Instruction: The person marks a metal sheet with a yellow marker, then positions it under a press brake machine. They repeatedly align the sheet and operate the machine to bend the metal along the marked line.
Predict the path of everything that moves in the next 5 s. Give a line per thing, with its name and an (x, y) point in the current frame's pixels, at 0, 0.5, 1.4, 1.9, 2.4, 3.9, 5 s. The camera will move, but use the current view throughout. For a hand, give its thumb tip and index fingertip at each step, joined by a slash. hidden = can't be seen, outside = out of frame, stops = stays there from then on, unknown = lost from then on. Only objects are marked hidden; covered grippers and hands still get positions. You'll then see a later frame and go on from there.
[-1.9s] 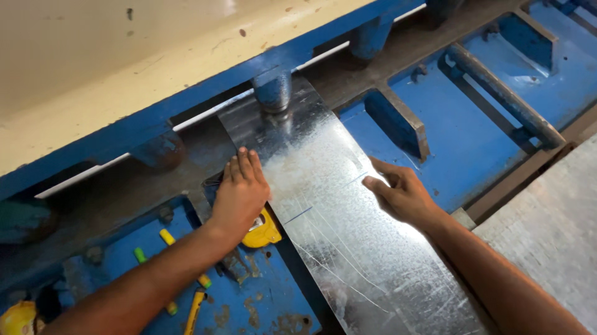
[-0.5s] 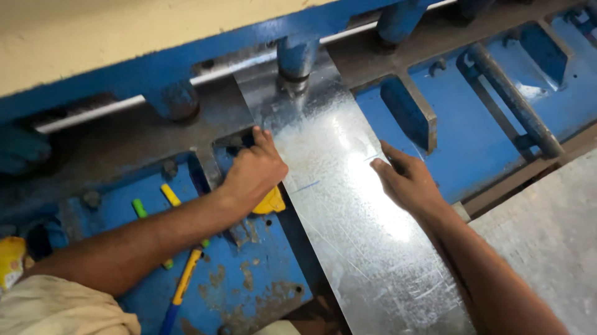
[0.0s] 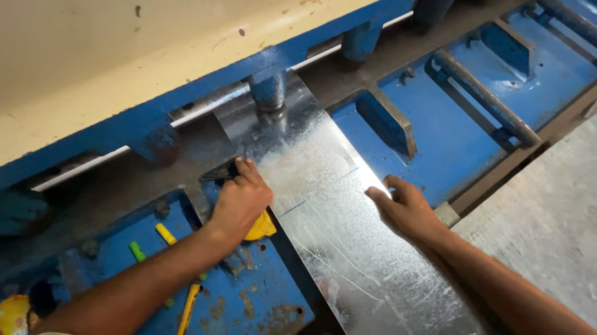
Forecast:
galvanized metal sheet: (340, 212) (340, 202) (343, 204) (339, 204) (337, 203) (332, 198) (335, 194)
left hand: (243, 179)/(247, 159) (260, 179)/(265, 163) (262, 175)/(263, 165) (255, 170)/(256, 163) (252, 167)/(254, 164) (249, 164)/(252, 159) (250, 164)/(248, 158)
right hand: (369, 190)/(379, 200) (342, 142)/(354, 163) (378, 187)/(381, 165) (371, 184)/(377, 163) (370, 183)/(375, 161) (365, 181)/(363, 154) (368, 182)/(366, 150)

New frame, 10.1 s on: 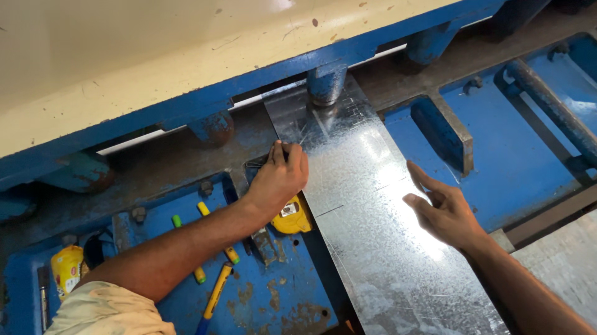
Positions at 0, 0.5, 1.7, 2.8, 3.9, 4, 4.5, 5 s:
left hand: (284, 156)/(286, 151) (286, 156)/(286, 155) (278, 173)/(286, 150) (281, 171)/(287, 152) (295, 172)/(299, 148) (292, 169)/(298, 144) (288, 168)/(294, 140) (286, 164)/(291, 138)
right hand: (410, 198)/(412, 165) (407, 198)/(410, 166) (397, 198)/(407, 166) (398, 195)/(413, 216) (423, 209)/(428, 187) (418, 203)/(422, 181) (413, 199)/(420, 179) (410, 198)/(416, 177)

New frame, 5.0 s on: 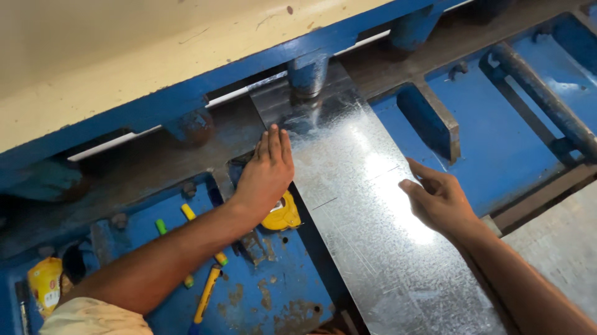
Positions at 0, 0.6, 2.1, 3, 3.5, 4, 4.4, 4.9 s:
galvanized metal sheet: (362, 203) (364, 202) (367, 185) (366, 191) (365, 193) (365, 193) (360, 202) (355, 204)
left hand: (276, 158)/(280, 131) (277, 160)/(276, 130) (279, 157)/(281, 130) (275, 166)/(284, 145) (275, 166)/(282, 148) (278, 165)/(282, 149) (279, 170)/(287, 149) (281, 173)/(283, 160)
right hand: (402, 185)/(408, 164) (405, 191)/(404, 158) (410, 191)/(415, 163) (408, 190)/(410, 156) (405, 192)/(406, 159) (402, 194)/(408, 167) (400, 187)/(416, 205) (362, 100)/(377, 106)

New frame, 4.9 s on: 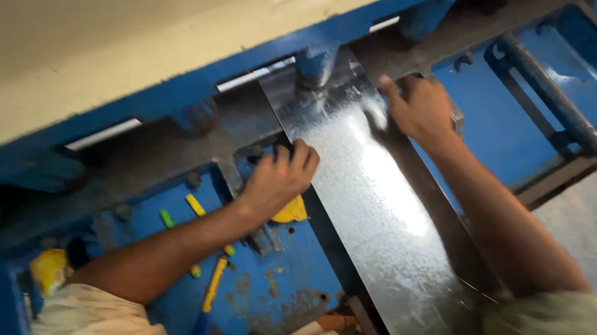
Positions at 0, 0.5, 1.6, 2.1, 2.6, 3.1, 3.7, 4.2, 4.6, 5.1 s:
galvanized metal sheet: (373, 195) (380, 194) (382, 185) (382, 185) (379, 189) (377, 186) (376, 188) (375, 183) (377, 187) (371, 192)
left hand: (299, 163)/(302, 149) (302, 160)/(308, 142) (293, 148)/(290, 122) (292, 149)/(290, 122) (288, 148)/(287, 123) (287, 148)/(285, 122) (285, 147)/(283, 120) (283, 149)/(284, 121) (283, 149)/(284, 122) (278, 149)/(278, 122)
right hand: (383, 87)/(397, 94) (416, 171)/(425, 158) (439, 187)/(436, 164) (439, 189)/(436, 163) (429, 193)/(426, 168) (429, 190)/(429, 167) (429, 192)/(427, 167) (426, 191)/(428, 167) stops

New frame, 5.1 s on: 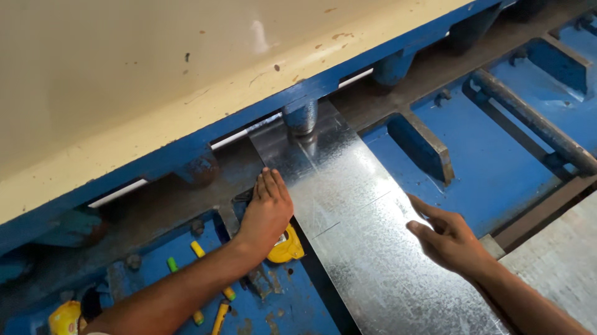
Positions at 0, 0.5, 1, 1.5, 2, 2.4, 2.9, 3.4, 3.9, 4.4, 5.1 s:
left hand: (273, 194)/(271, 170) (272, 193)/(271, 169) (276, 190)/(272, 168) (276, 193)/(273, 170) (274, 193)/(271, 169) (276, 193)/(273, 169) (275, 194)/(274, 169) (274, 196)/(272, 171) (278, 214)/(281, 190) (278, 213)/(282, 190) (283, 213)/(287, 191)

